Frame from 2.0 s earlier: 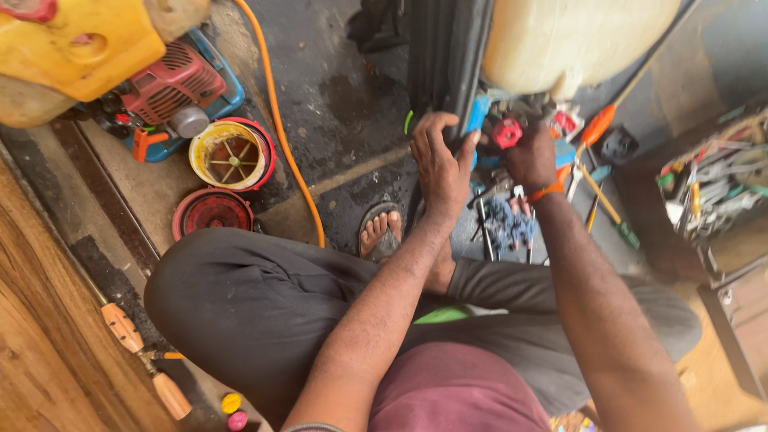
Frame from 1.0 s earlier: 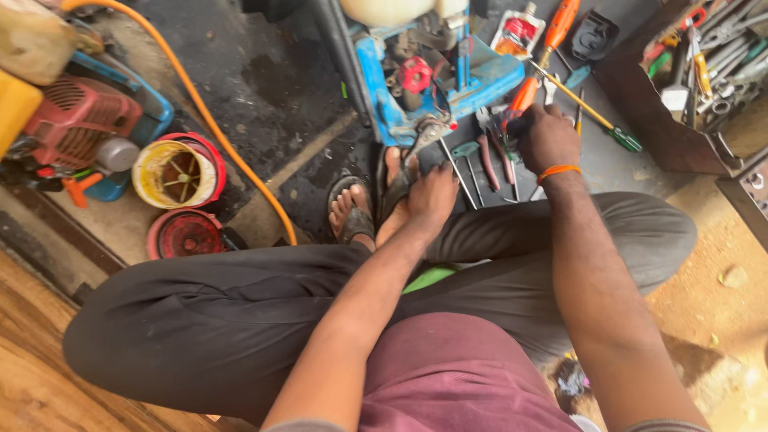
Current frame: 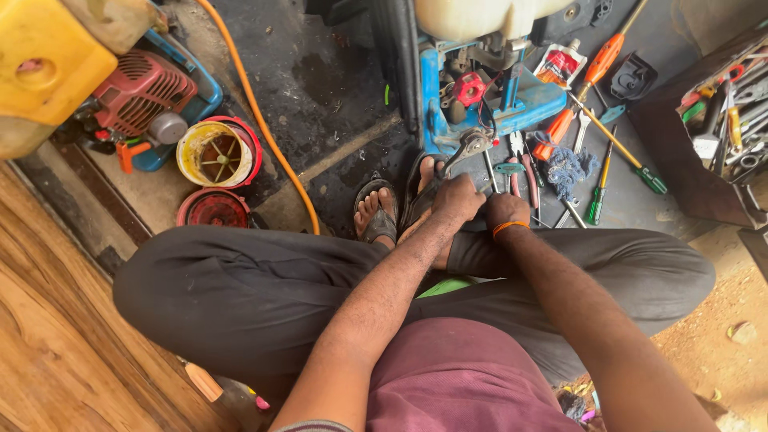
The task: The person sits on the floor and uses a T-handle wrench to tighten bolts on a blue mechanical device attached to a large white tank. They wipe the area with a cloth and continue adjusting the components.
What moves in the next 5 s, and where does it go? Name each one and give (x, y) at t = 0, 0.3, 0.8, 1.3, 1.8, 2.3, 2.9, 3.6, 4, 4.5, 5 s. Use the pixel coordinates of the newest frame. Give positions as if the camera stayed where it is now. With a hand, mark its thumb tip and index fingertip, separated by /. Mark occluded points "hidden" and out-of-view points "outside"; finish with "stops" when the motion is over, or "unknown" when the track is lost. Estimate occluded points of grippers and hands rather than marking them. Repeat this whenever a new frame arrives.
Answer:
long metal bolt: hidden (504, 210) (401, 200) (356, 136) (360, 134) (371, 139) (383, 124) (399, 144) (461, 98) hidden hidden
left hand: (482, 194)/(471, 190) (491, 211)/(487, 214) (384, 216)/(385, 203) (345, 164)/(345, 155) (350, 164)/(350, 157) (361, 167)/(361, 160) (379, 156)/(376, 151) (420, 147)/(417, 148) (481, 107)/(456, 68) (478, 123)/(472, 60) (446, 124)/(476, 79)
right hand: (492, 213)/(494, 213) (492, 190)/(494, 188) (534, 147)/(522, 139) (476, 101)/(481, 103) (475, 113)/(475, 108) (467, 101)/(462, 105) (454, 103)/(461, 96) (475, 105)/(475, 100) (471, 106)/(469, 112) (464, 105)/(468, 102) (467, 100)/(474, 99)

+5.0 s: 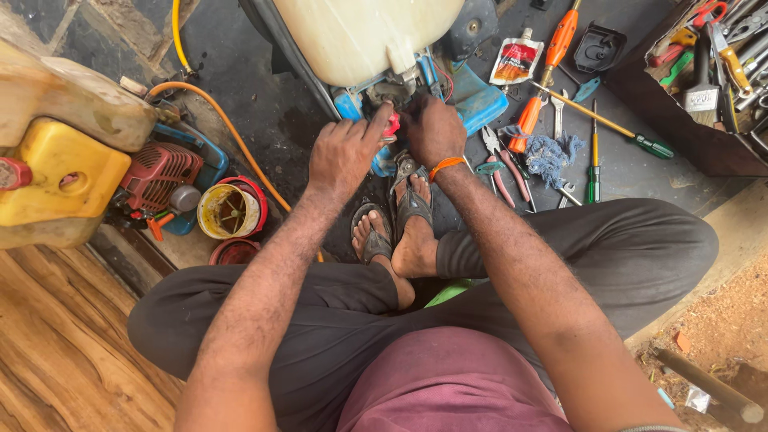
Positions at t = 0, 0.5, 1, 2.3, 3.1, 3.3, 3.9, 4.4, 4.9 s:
long metal bolt: hidden hidden (407, 125) (267, 152) hidden hidden hidden hidden hidden
left hand: (380, 142)/(385, 99) (384, 136)/(397, 97) (389, 120)/(403, 102) (273, 154)/(294, 159) (235, 141)/(239, 126) (228, 144)/(236, 132) (238, 147)/(244, 132) (249, 150)/(253, 129) (256, 149)/(253, 130)
right hand: (401, 115)/(412, 112) (412, 117)/(415, 117) (407, 125)/(422, 112) (402, 124)/(408, 121) (400, 142)/(413, 134) (401, 143)/(416, 140) (394, 134)/(394, 131) (381, 137)/(396, 133) (376, 130)/(398, 123)

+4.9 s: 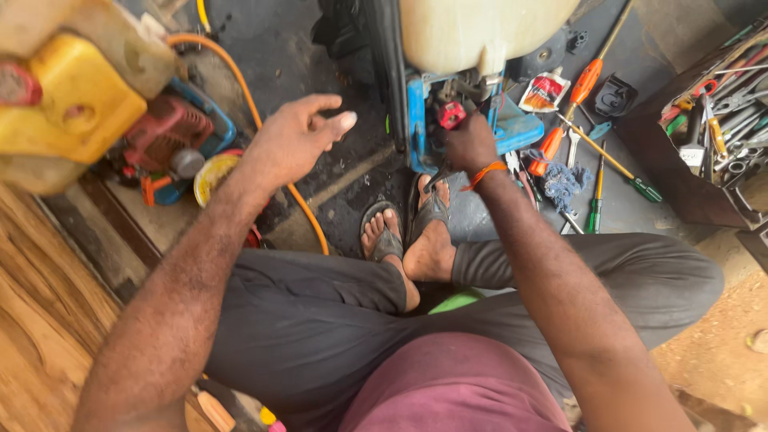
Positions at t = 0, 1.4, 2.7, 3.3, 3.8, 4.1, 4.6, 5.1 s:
blue sprayer with large white tank: (458, 56) (458, 56) (456, 23) (462, 39) stops
blue cloth rag: (564, 185) (564, 185) hidden (553, 168) (484, 198) (550, 178) (572, 194) (572, 194)
metal T-handle wrench: (495, 195) (495, 195) (495, 195) (495, 195) (495, 195) (495, 195) (495, 195) (524, 183)
left hand: (352, 119)/(335, 101) (349, 124)/(330, 103) (440, 92)/(385, 79) (405, 97)/(389, 97) (479, 184)/(488, 190) (450, 175)/(455, 180) (417, 160)/(423, 162) (431, 172)/(442, 180)
right hand: (433, 128)/(451, 126) (432, 136)/(447, 138) (496, 14)/outside (560, 166)/(564, 165) (483, 209)/(483, 203) (540, 189)/(556, 173) (497, 214)/(503, 214) (520, 191)/(528, 200)

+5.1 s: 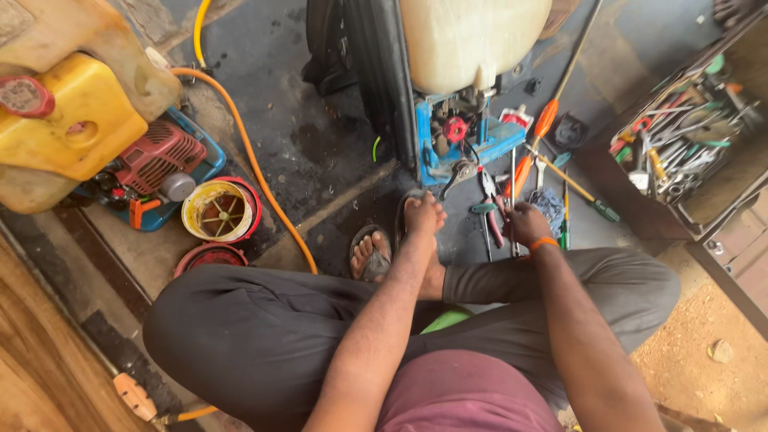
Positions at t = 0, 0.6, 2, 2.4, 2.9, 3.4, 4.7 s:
metal T-handle wrench: (512, 198) (696, 154) (491, 214) (503, 214) (497, 208) (491, 212) (500, 218)
left hand: (424, 191)/(433, 198) (514, 195)/(513, 207) (466, 170)/(495, 175) (495, 175)/(510, 192) (492, 180)/(509, 196) (492, 174)/(503, 191) (482, 173)/(492, 191)
right hand: (506, 208)/(513, 216) (675, 174)/(669, 151) (526, 261)/(507, 216) (542, 242)/(509, 260) (545, 291)/(527, 283) (554, 286)/(551, 260) (537, 303)/(520, 252)

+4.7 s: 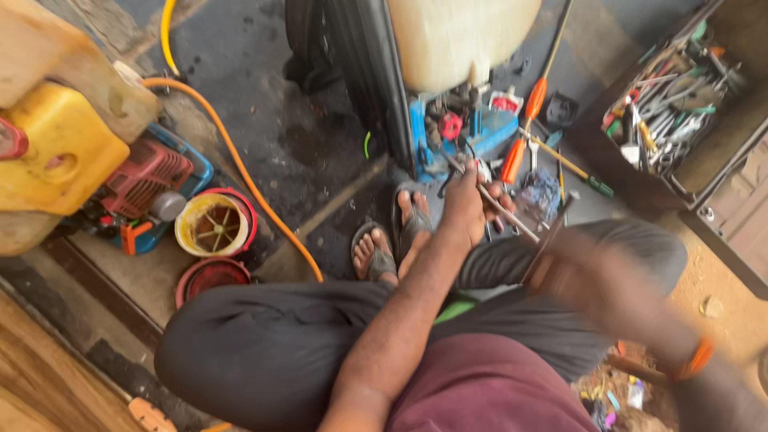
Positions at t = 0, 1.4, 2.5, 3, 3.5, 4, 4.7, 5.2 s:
metal T-handle wrench: (509, 216) (494, 224) (504, 210) (494, 206) (524, 202) (519, 189) (508, 192) (502, 190)
left hand: (469, 169)/(482, 185) (456, 159)/(466, 175) (453, 158)/(466, 173) (454, 159)/(472, 171) (480, 159)/(502, 167) (478, 149)/(503, 157) (474, 157)/(497, 166) (471, 154)/(496, 162)
right hand: (548, 291)/(523, 243) (526, 289)/(509, 249) (524, 277)/(509, 229) (517, 234)/(516, 249) (547, 236)/(566, 208) (541, 212)/(536, 194) (549, 233)/(526, 201) (539, 231)/(521, 205)

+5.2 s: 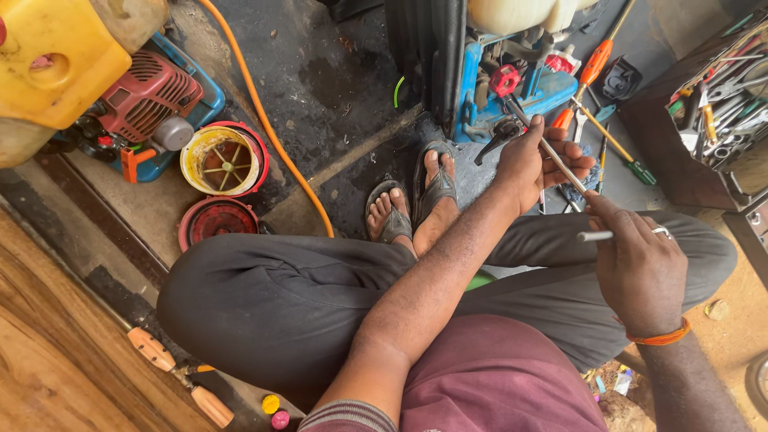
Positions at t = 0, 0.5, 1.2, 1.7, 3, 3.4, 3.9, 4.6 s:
metal T-handle wrench: (564, 170) (586, 170) (592, 161) (585, 168) (586, 191) (576, 176) (584, 166) (594, 159)
left hand: (533, 118)/(561, 133) (568, 129)/(582, 151) (567, 120)/(584, 143) (567, 131)/(580, 151) (556, 119)/(565, 137) (551, 116)/(570, 133) (552, 106)/(566, 126) (556, 97)/(569, 117)
right hand: (602, 230)/(591, 196) (620, 222)/(568, 243) (607, 218)/(591, 253) (628, 238)/(622, 223) (578, 281)/(569, 262) (645, 230)/(620, 194) (652, 217)/(659, 191) (649, 190)/(634, 210)

